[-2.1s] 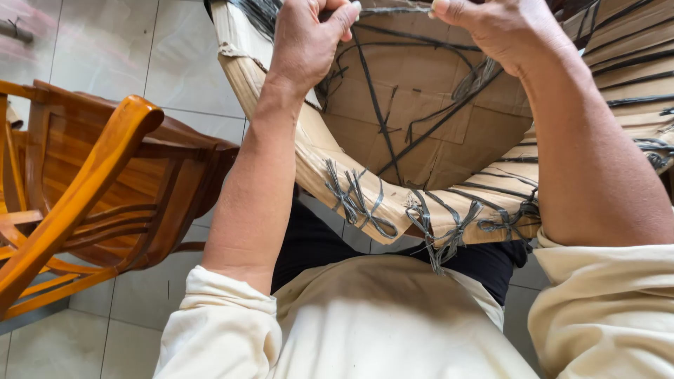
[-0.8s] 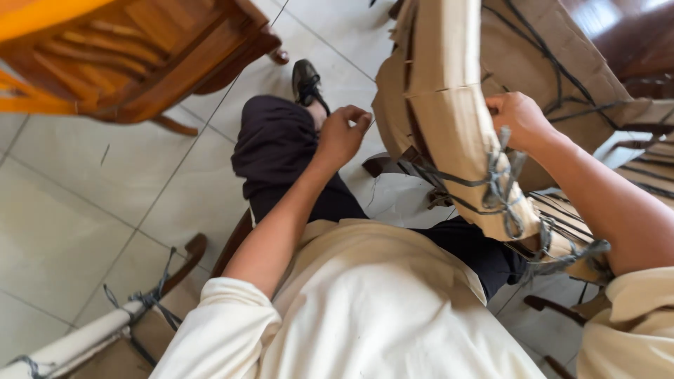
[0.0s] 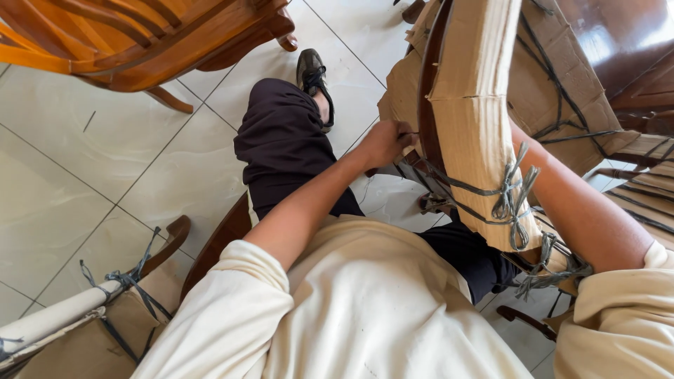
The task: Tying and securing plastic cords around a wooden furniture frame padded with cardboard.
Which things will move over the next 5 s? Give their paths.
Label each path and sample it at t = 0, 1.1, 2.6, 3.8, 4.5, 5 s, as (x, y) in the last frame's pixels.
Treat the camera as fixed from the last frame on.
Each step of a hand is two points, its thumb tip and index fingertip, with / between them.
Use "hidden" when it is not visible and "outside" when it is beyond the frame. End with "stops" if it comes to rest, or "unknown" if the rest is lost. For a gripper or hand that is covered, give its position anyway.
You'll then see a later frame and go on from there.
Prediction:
dark grey plastic cord: (411, 134) (540, 129) (559, 116) (543, 80) (523, 110) (498, 115)
left hand: (413, 138)/(412, 141) (422, 178)/(417, 185) (559, 149)/(541, 148) (545, 103)/(516, 119) (534, 74)/(512, 99) (517, 61)/(478, 50)
right hand: (477, 118)/(474, 113) (621, 99)/(613, 121) (600, 112)/(582, 109) (577, 119)/(596, 83) (537, 129)/(572, 97) (524, 120)/(529, 123)

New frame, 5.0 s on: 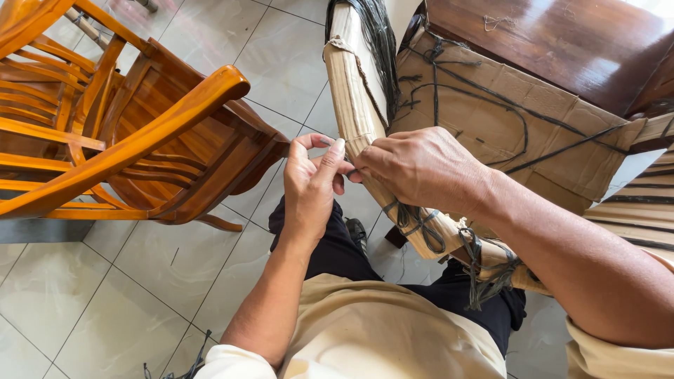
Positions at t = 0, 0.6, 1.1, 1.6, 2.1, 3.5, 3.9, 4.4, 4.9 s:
dark grey plastic cord: (353, 168) (361, 167) (367, 171) (373, 168) (375, 170) (383, 161) (387, 157) (385, 145) (378, 147)
left hand: (340, 142)/(330, 144) (378, 183)/(363, 175) (369, 175)/(362, 183) (361, 180)/(352, 195) (355, 197)/(353, 209) (346, 151)/(361, 161) (379, 152)/(380, 141) (395, 154)/(393, 153) (373, 144)/(368, 151)
right hand: (363, 166)/(373, 166) (368, 163)/(379, 176) (371, 165)/(373, 166) (381, 151)/(395, 154) (387, 145)/(404, 156) (400, 139)/(414, 156) (400, 140)/(417, 157) (397, 127)/(381, 138) (390, 131)/(390, 148)

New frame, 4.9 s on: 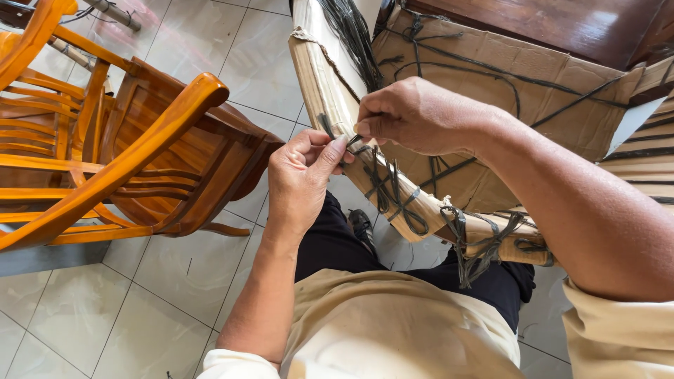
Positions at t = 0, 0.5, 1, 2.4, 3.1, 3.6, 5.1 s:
dark grey plastic cord: (353, 141) (348, 157) (353, 156) (356, 157) (348, 156) (345, 161) (352, 157)
left hand: (346, 139)/(343, 146) (338, 152)/(327, 158) (342, 163)/(321, 153) (346, 161)/(348, 172) (346, 158)/(333, 174) (342, 165)/(325, 182) (332, 182)/(315, 175)
right hand: (362, 124)/(366, 140) (376, 164)/(395, 172) (384, 174)/(400, 181) (362, 149)/(355, 147) (371, 150)/(370, 144) (378, 147)/(379, 144) (379, 98)/(387, 94)

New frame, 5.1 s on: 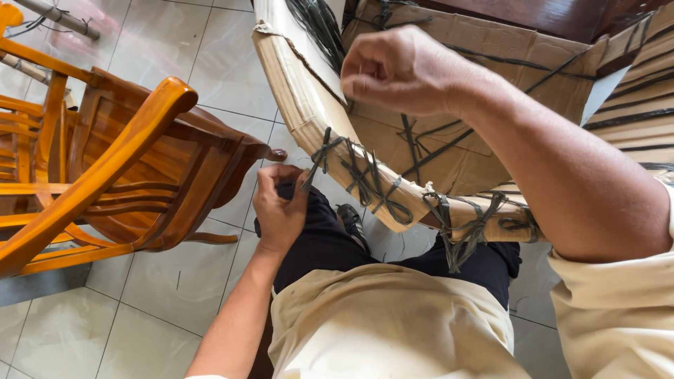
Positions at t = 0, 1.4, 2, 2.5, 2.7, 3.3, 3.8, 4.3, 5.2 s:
dark grey plastic cord: (437, 130) (437, 130) (437, 130) (436, 139) (424, 92) (378, 3) outside outside (343, 10)
left hand: (308, 178)/(291, 172) (285, 168)/(279, 174) (288, 171)/(284, 174) (288, 170)/(284, 174) (286, 168)/(282, 174) (255, 155)/(256, 150) (400, 63)/(400, 60) (254, 1)/(268, 31) (314, 45)/(313, 72)
right hand: (347, 86)/(355, 82) (424, 54)/(419, 56) (450, 128)/(450, 124) (445, 136)/(452, 141) (441, 108)/(446, 104) outside outside outside (356, 9)/(365, 42)

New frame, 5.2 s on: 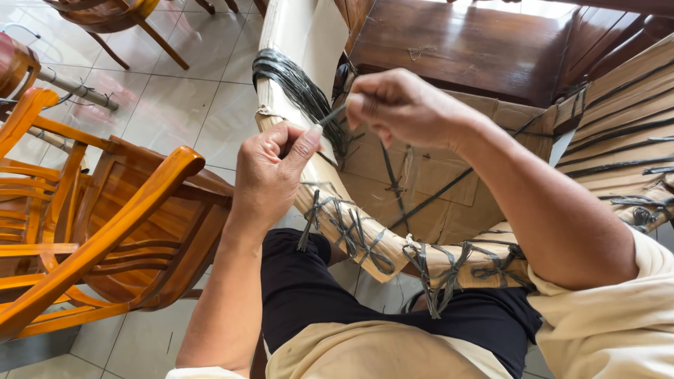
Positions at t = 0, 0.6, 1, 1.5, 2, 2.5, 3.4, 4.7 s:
dark grey plastic cord: (339, 111) (370, 76) (374, 109) (329, 142) (342, 133) (344, 136) (388, 114) hidden
left hand: (316, 135)/(316, 154) (273, 138)/(278, 158) (282, 143)/(287, 151) (322, 142)/(325, 150) (292, 157)/(292, 166) (281, 169)/(287, 189) (292, 197)/(299, 200) (369, 192)/(373, 186)
right hand: (349, 109)/(356, 129) (421, 43)/(417, 67) (413, 61)/(408, 40) (332, 145)/(320, 129) (356, 128)/(361, 131) (363, 126)/(370, 129) (407, 107)/(410, 111) (389, 160)/(394, 159)

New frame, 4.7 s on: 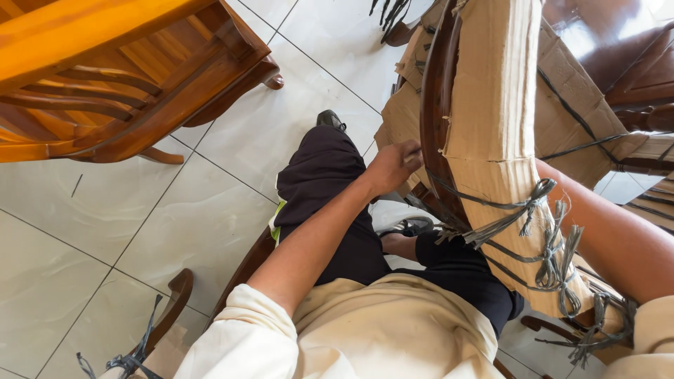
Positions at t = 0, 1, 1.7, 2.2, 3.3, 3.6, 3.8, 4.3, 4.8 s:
dark grey plastic cord: hidden (470, 205) (658, 224) (651, 193) (623, 182) (626, 198) (610, 204) (590, 201) (529, 203)
left hand: (424, 161)/(426, 153) (416, 201)/(416, 234) (654, 260)/(643, 205) (650, 244)/(625, 215) (625, 206)/(576, 207) (645, 217)/(578, 207) (639, 223)/(576, 216) (607, 182)/(561, 196) (570, 146)/(554, 116)
right hand: (470, 136)/(471, 135) (628, 146)/(629, 158) outside outside/(647, 131) outside (619, 209)/(647, 162) (621, 196)/(645, 185) (588, 206)/(642, 194) (561, 199)/(566, 193)

